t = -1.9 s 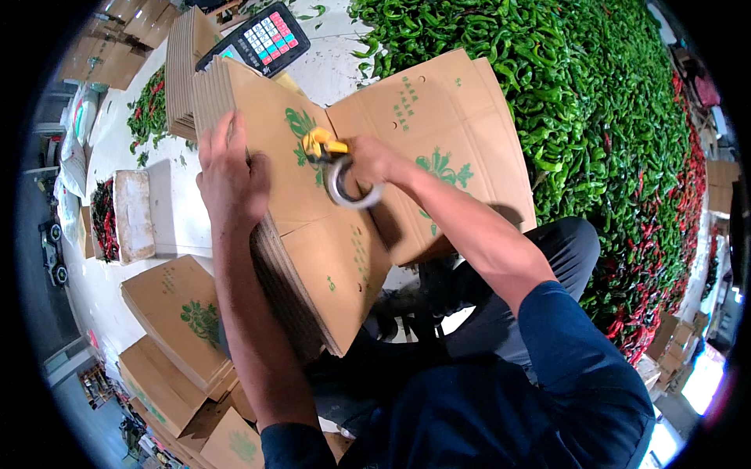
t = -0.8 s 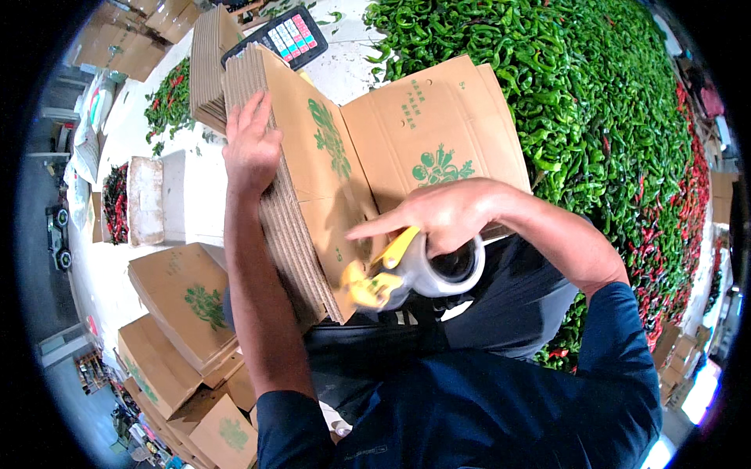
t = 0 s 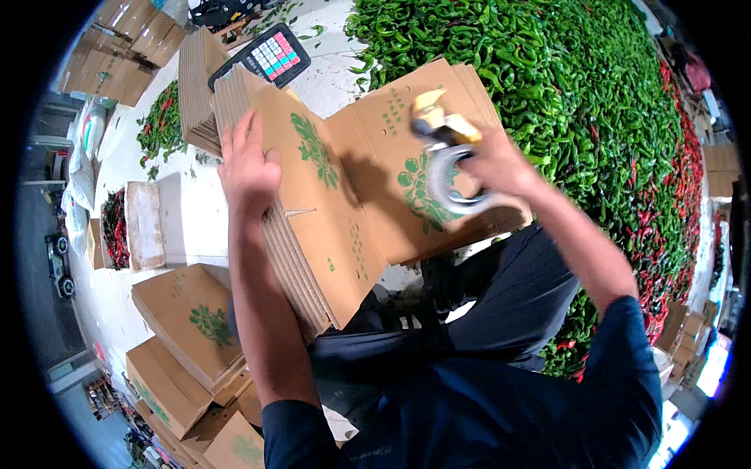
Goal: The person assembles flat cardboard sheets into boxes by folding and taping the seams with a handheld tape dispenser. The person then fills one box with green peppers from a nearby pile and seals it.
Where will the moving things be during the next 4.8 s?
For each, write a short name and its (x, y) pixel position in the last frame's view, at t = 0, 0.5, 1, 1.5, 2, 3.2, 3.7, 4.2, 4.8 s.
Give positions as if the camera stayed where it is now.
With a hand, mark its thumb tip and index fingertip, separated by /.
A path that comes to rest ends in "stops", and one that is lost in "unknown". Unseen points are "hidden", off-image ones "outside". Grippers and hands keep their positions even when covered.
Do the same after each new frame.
yellow tape dispenser with tape roll: (449, 155) (329, 159) (397, 263) (406, 249) (390, 289) (344, 201) (378, 234) (400, 270) (484, 237)
bundle of flat cardboard boxes: (300, 202) (301, 209) (300, 207) (295, 211) (276, 218) (288, 205) (291, 203) (282, 206) (287, 209)
left hand: (265, 152)/(258, 112) (257, 162)/(247, 124) (258, 154)/(249, 118) (254, 147)/(251, 117) (276, 142)/(248, 117) (246, 169)/(244, 127) (248, 156)/(245, 118) (247, 153)/(241, 118) (257, 154)/(242, 122)
right hand: (465, 161)/(456, 137) (341, 157)/(329, 139) (415, 259)/(377, 247) (407, 233)/(405, 232) (408, 280)/(332, 249) (363, 201)/(333, 185) (391, 219)/(363, 229) (412, 257)/(354, 264) (507, 231)/(440, 189)

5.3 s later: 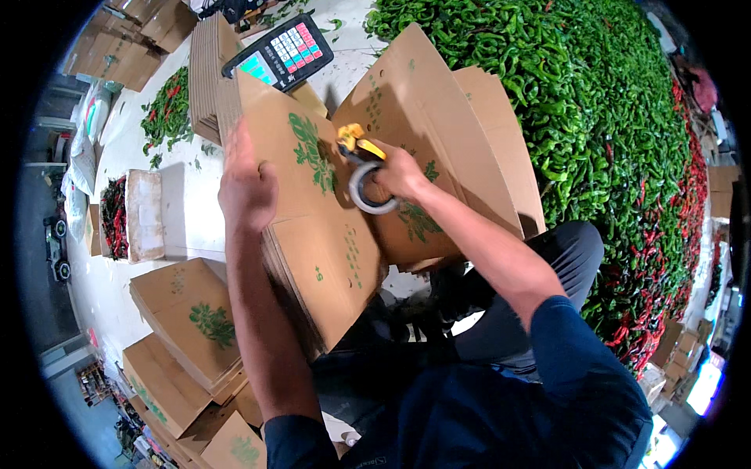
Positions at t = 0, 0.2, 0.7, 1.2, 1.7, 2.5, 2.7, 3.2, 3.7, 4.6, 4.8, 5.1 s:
yellow tape dispenser with tape roll: (367, 168) (339, 149) (363, 226) (365, 249) (468, 148) (415, 157) (364, 156) (342, 154) (365, 159) (381, 344) (468, 290) (490, 260)
bundle of flat cardboard boxes: (303, 215) (298, 219) (297, 220) (294, 220) (302, 214) (304, 217) (302, 218) (304, 220) (306, 223) (287, 228) (302, 229) (303, 228)
left hand: (260, 162)/(255, 112) (256, 173)/(247, 125) (249, 169)/(240, 127) (251, 168)/(240, 126) (260, 161)/(247, 120) (259, 167)/(257, 123) (254, 170)/(251, 128) (257, 172)/(252, 132) (261, 166)/(249, 127) (287, 160)/(260, 128) (253, 165)/(246, 131) (237, 176)/(234, 135)
right hand: (380, 171)/(366, 146) (351, 151)/(336, 131) (377, 229)/(355, 206) (362, 232)/(357, 234) (480, 158)/(478, 143) (427, 171)/(426, 160) (380, 167)/(370, 143) (356, 156)/(341, 133) (377, 165)/(362, 142) (410, 319)/(349, 318) (497, 280)/(449, 260) (519, 259)/(476, 230)

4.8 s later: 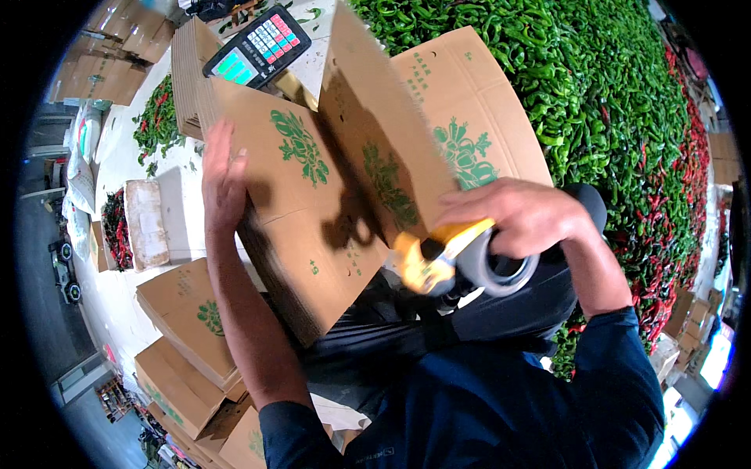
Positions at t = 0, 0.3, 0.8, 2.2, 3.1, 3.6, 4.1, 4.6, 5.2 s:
yellow tape dispenser with tape roll: (464, 258) (488, 227) (504, 199) (387, 261) (390, 273) (517, 171) (329, 141) (386, 257) (396, 248)
bundle of flat cardboard boxes: (293, 211) (294, 210) (294, 211) (287, 213) (283, 198) (284, 210) (279, 212) (281, 213) (290, 210)
left hand: (238, 153)/(229, 121) (224, 165)/(219, 127) (221, 169)/(223, 130) (228, 163)/(224, 126) (249, 142)/(231, 113) (233, 165)/(220, 125) (230, 161)/(225, 131) (231, 163)/(221, 133) (226, 158)/(212, 131)
right hand: (494, 246)/(441, 227) (518, 224)/(470, 196) (524, 201)/(489, 171) (408, 258)/(374, 239) (412, 264)/(335, 252) (530, 177)/(491, 135) (341, 146)/(335, 130) (407, 256)/(369, 243) (396, 239)/(382, 240)

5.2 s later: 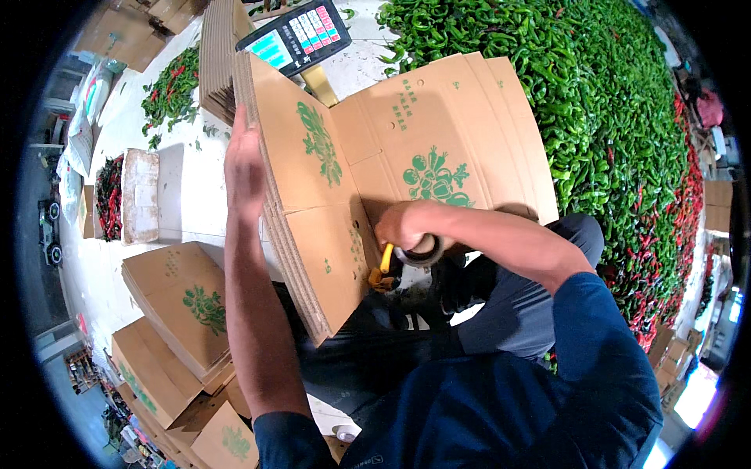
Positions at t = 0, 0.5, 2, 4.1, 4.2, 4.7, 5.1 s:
yellow tape dispenser with tape roll: (401, 258) (386, 298) (460, 250) (595, 171) stops
bundle of flat cardboard boxes: (307, 205) (300, 196) (310, 200) (329, 203) (323, 195) (323, 205) (318, 206)
left hand: (252, 140)/(240, 111) (268, 125)/(245, 107) (264, 132)/(257, 106) (298, 115)/(286, 125) (293, 116)/(286, 125) (280, 128)/(261, 139) (281, 117)/(260, 143)
right hand: (403, 249)/(388, 248) (406, 282)/(336, 244) (480, 257)/(459, 212) (426, 203)/(435, 176) (353, 236)/(369, 210) (474, 165)/(487, 161) (497, 156)/(509, 158)

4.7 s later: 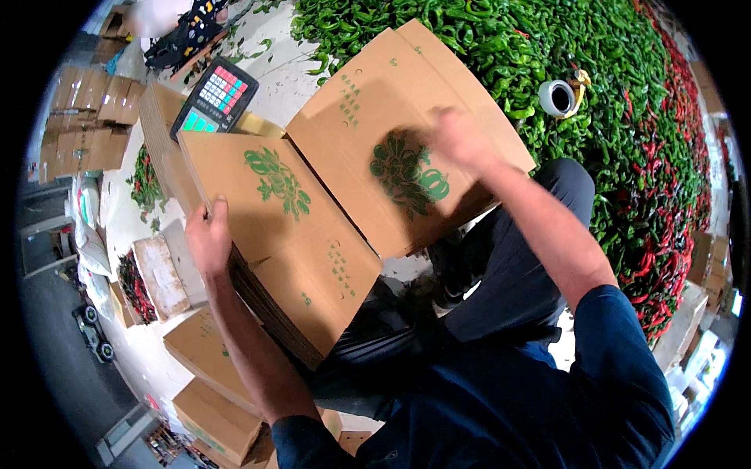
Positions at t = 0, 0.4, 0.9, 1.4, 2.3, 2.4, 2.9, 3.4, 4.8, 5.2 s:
left hand: (219, 199)/(214, 211) (217, 189)/(215, 214) (214, 201)/(210, 205) (227, 205)/(217, 204) (214, 211)/(209, 211) (214, 212)/(207, 212) (212, 213)/(210, 217) (207, 219)/(208, 219) (199, 207)/(209, 214) (205, 216)/(213, 224)
right hand: (420, 144)/(436, 133) (445, 123)/(463, 118) (333, 322)/(312, 288) (477, 113)/(494, 106) (323, 288)/(318, 256) (328, 276)/(325, 247) (364, 283)/(343, 255) (379, 284)/(364, 265) (330, 332)/(307, 283) (321, 315)/(308, 278)

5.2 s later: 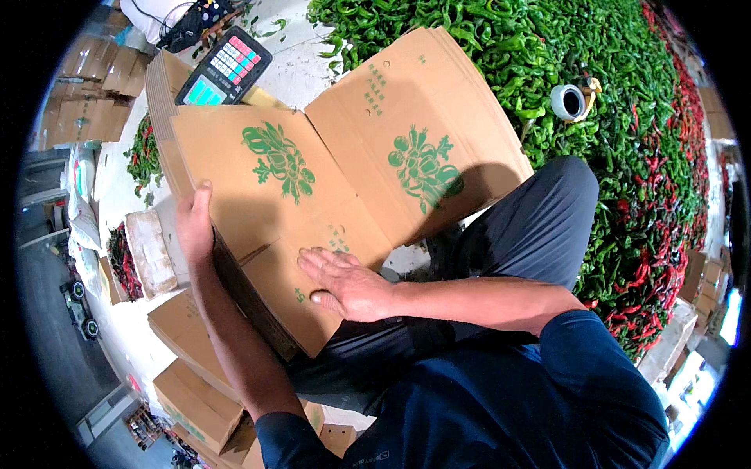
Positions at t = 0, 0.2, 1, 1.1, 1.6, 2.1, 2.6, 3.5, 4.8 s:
bundle of flat cardboard boxes: (276, 229) (275, 226) (267, 229) (268, 229) (270, 228) (273, 227) (276, 226) (264, 208) (262, 214)
left hand: (205, 182)/(212, 193) (203, 180)/(209, 195) (194, 187)/(205, 206) (194, 185)/(205, 205) (197, 184)/(202, 193) (209, 174)/(210, 190) (214, 166)/(218, 188) (235, 161)/(241, 149) (214, 181)/(213, 169)
right hand: (317, 297)/(307, 257) (317, 249)/(320, 220) (343, 238)/(329, 213) (346, 238)/(330, 215) (349, 253)/(327, 225) (348, 241)/(325, 211) (380, 273)/(357, 242) (284, 249)/(268, 166) (539, 107)/(543, 87)

